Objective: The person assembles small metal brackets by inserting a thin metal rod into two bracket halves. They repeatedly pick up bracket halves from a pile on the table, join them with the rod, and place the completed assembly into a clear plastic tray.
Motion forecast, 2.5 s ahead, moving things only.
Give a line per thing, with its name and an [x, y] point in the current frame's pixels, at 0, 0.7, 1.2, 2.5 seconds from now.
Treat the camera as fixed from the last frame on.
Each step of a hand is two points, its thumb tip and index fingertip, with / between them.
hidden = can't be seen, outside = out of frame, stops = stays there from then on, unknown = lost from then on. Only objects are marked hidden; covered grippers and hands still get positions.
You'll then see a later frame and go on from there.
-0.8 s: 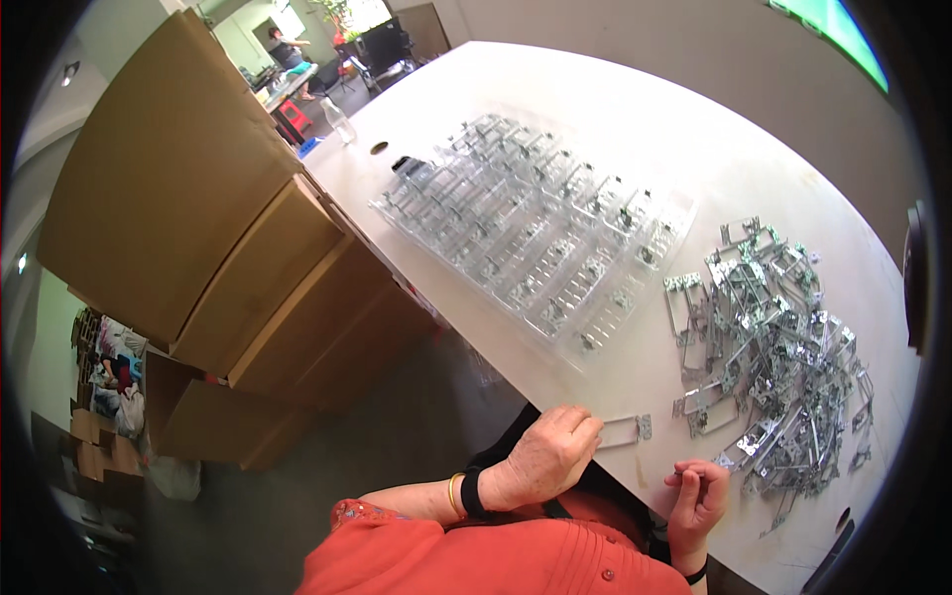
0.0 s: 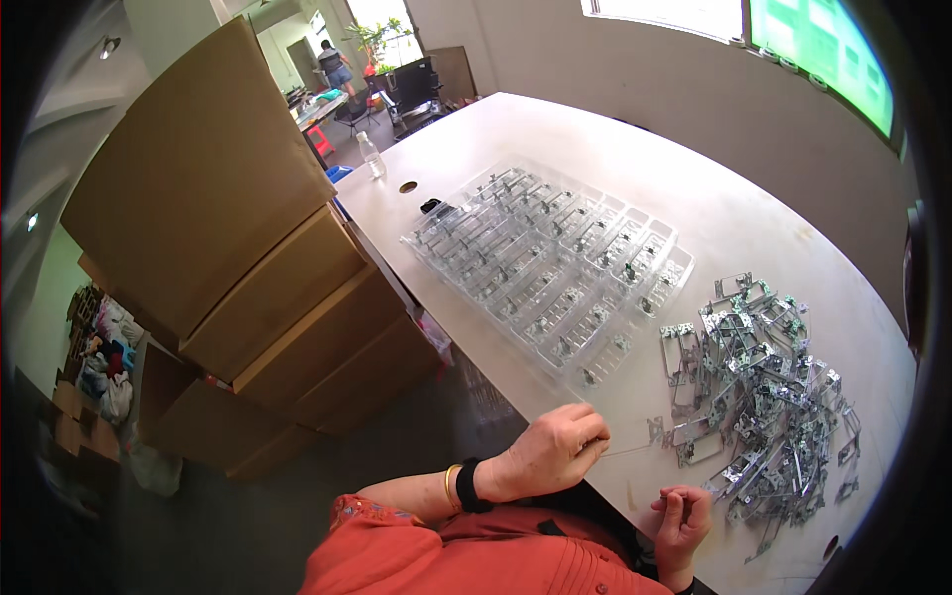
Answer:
metal bracket assembly: [635, 439] [612, 265] [583, 212] [536, 181]
left hand: [603, 443]/[600, 439] [581, 285]/[576, 286] [565, 230]/[560, 235] [523, 195]/[518, 199]

